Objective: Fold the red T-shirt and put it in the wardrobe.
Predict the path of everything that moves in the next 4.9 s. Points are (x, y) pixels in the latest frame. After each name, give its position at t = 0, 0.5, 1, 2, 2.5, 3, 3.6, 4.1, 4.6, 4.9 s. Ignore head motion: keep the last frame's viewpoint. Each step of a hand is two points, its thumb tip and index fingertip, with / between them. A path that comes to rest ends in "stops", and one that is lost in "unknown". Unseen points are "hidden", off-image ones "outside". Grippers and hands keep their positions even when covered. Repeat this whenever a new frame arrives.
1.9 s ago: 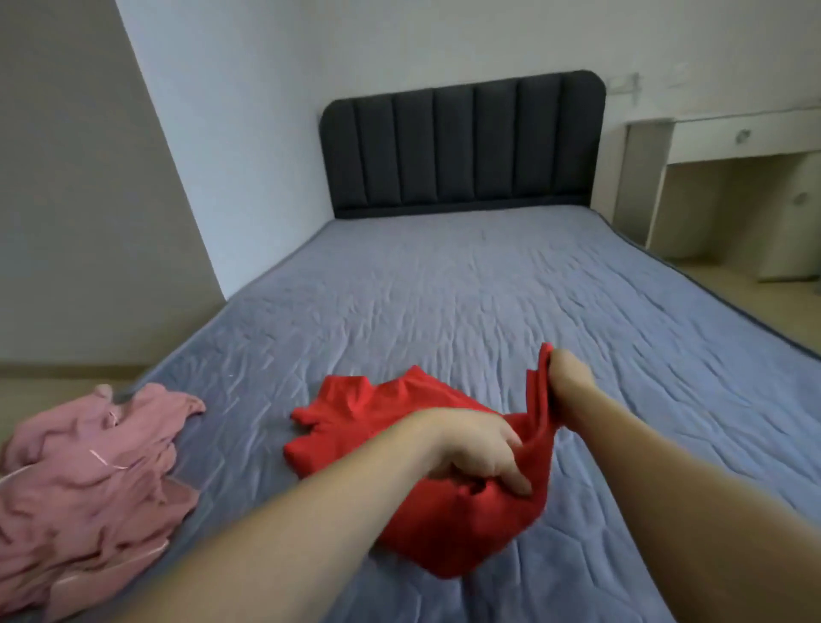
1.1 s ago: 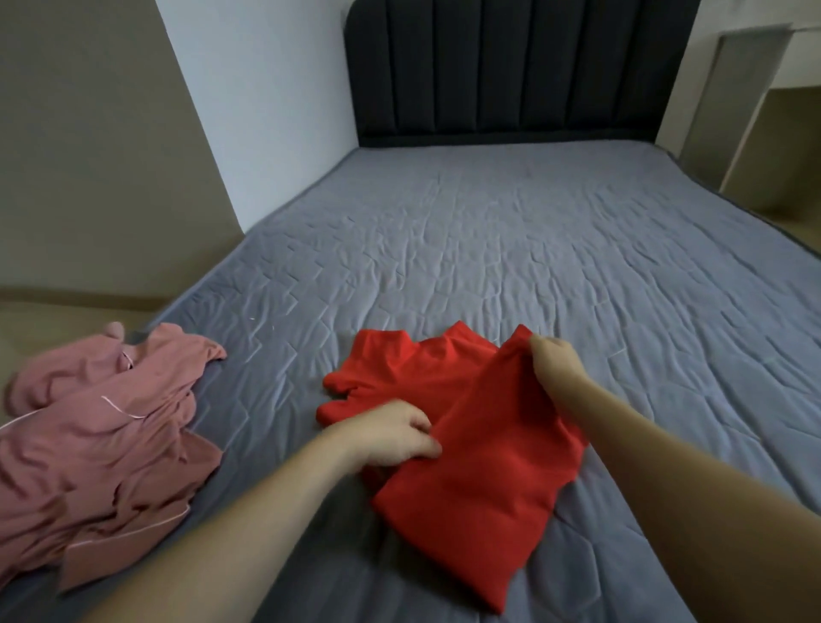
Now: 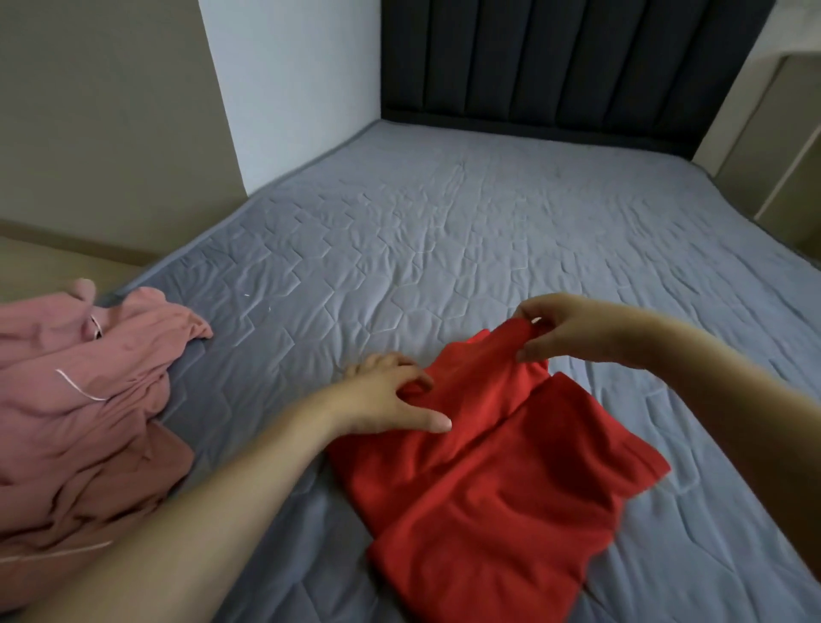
red T-shirt: (494, 462) (509, 470) (487, 485) (507, 472) (460, 453) (456, 461) (455, 443) (452, 426) (456, 449) (458, 411)
left hand: (447, 423)/(433, 387) (448, 408)/(445, 406) (408, 419)/(378, 435) (460, 462)/(428, 429) (369, 396)/(363, 404) (405, 381)/(395, 394) (395, 368)/(390, 383) (505, 535)/(479, 452) (371, 414)/(338, 439) (342, 406)/(345, 418)
right hand: (519, 360)/(509, 346) (530, 350)/(529, 339) (449, 376)/(444, 360) (566, 365)/(554, 361) (487, 335)/(487, 328) (497, 347)/(507, 354) (495, 324)/(501, 337) (490, 350)/(503, 353) (501, 380)/(513, 393) (495, 338)/(492, 328)

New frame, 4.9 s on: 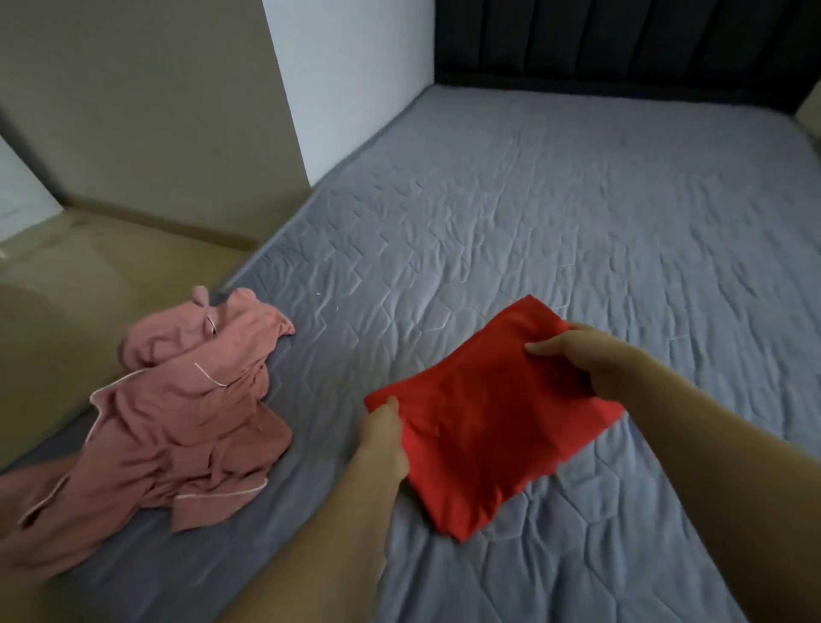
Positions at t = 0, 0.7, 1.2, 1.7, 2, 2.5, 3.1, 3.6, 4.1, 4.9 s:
red T-shirt: (491, 409) hidden hidden hidden hidden outside outside outside outside outside

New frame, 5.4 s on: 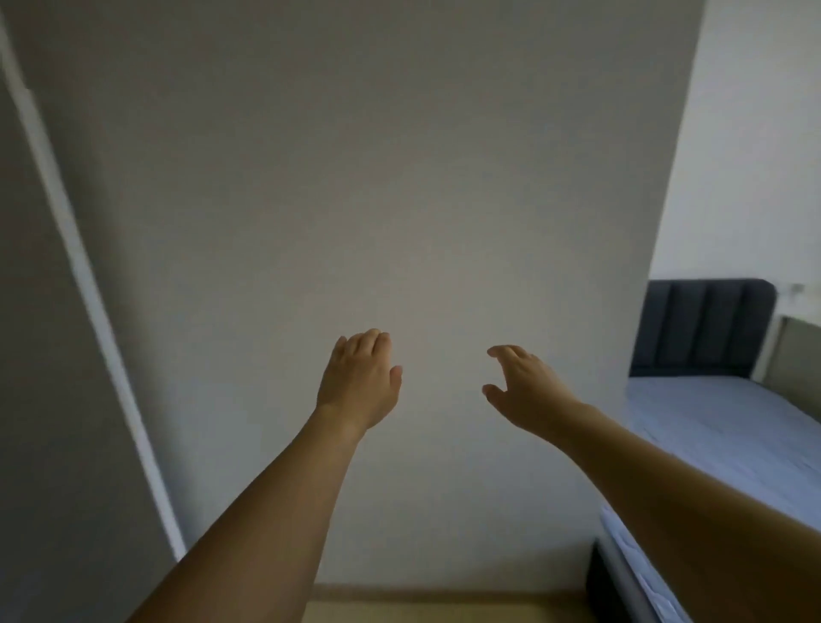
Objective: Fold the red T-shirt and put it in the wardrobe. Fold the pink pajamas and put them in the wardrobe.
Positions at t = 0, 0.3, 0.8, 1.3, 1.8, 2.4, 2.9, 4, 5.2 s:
left hand: (397, 363)/(384, 332) (580, 417)/(558, 383) (805, 544)/(757, 505) outside outside outside outside outside outside
right hand: (482, 382)/(490, 345) (666, 451)/(666, 411) outside outside outside outside outside outside outside

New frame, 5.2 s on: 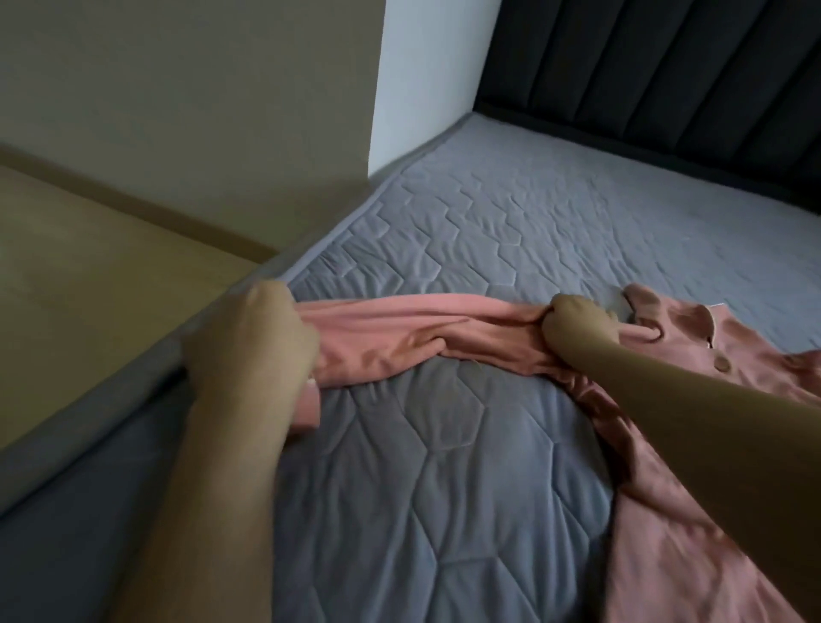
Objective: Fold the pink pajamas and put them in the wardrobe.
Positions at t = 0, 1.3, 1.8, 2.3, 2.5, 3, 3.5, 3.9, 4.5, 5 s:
pink pajama top: (667, 482) outside outside hidden hidden outside outside outside outside outside
left hand: (276, 330)/(280, 317) outside/(508, 595) outside outside outside outside outside outside outside outside
right hand: (559, 318)/(556, 313) outside outside outside outside outside outside outside outside outside

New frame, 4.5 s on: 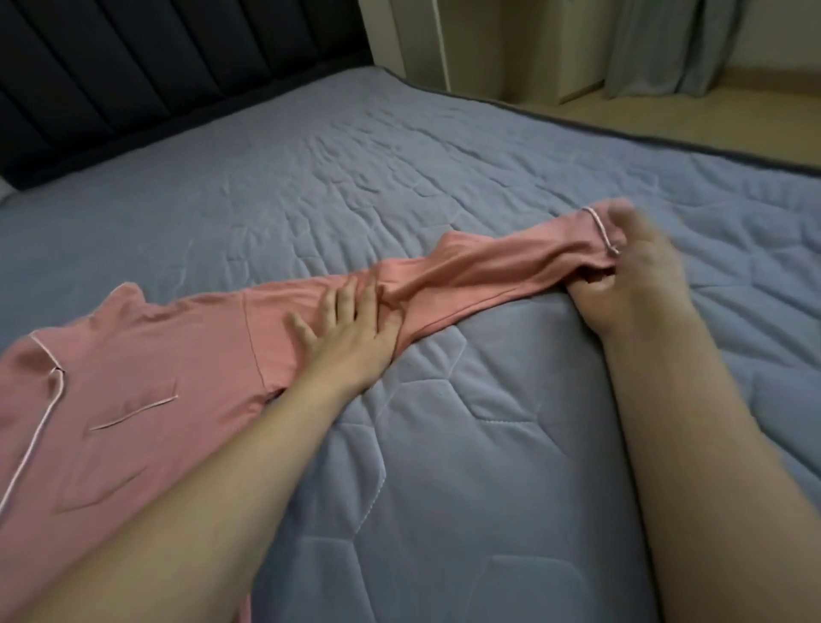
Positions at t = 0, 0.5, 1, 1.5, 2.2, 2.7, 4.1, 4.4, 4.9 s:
pink pajama top: (115, 462) (139, 344) (140, 351) (160, 371) (173, 345) (161, 387) outside outside outside
left hand: (389, 308)/(371, 279) (413, 258)/(411, 264) (445, 220)/(434, 242) (484, 242)/(445, 209) (496, 227)/(464, 215) (450, 269)/(415, 236) outside outside outside
right hand: (601, 214)/(592, 208) (668, 190)/(714, 171) (647, 211)/(636, 235) (631, 175)/(647, 199) (586, 189)/(615, 209) (646, 219)/(667, 170) outside outside outside

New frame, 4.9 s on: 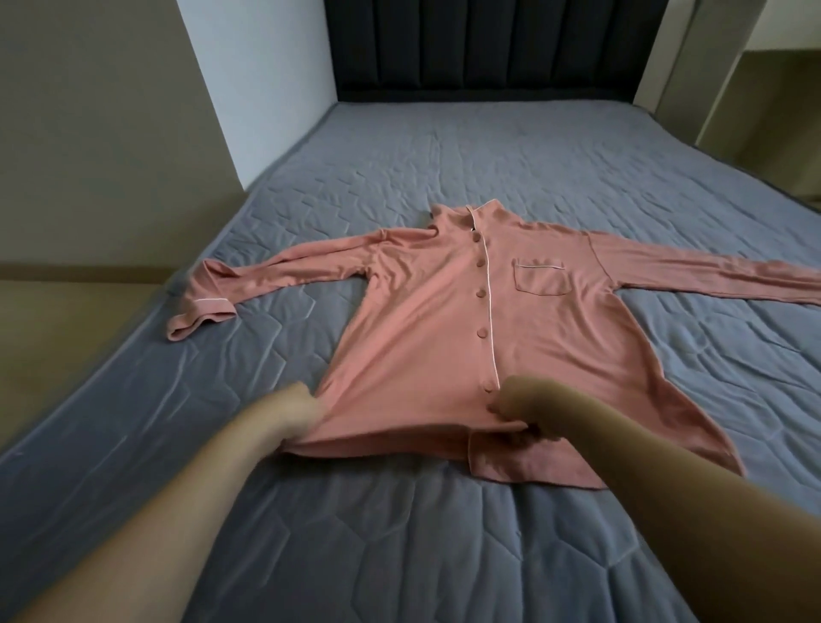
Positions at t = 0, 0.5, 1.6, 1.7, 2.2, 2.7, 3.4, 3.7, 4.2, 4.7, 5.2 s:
pink pajama top: (488, 340) (447, 356) (440, 309) (448, 308) (460, 314) (471, 320) (474, 321) (473, 319) (476, 325) (471, 325) (460, 331)
left hand: (326, 408)/(306, 411) (207, 306)/(167, 319) (322, 265)/(322, 249) (354, 279)/(366, 265) (422, 215)/(424, 214) (433, 207)/(435, 206) (448, 235)/(444, 238) (425, 232)/(417, 228) (413, 227)/(414, 228) (456, 252)/(445, 235) (312, 279)/(291, 271)
right hand: (495, 400)/(493, 420) (374, 274)/(384, 277) (413, 238)/(414, 239) (413, 236)/(415, 231) (502, 217)/(517, 216) (509, 214)/(506, 211) (488, 246)/(494, 232) (488, 245)/(502, 229) (528, 236)/(546, 228) (487, 247)/(485, 234) (429, 244)/(425, 231)

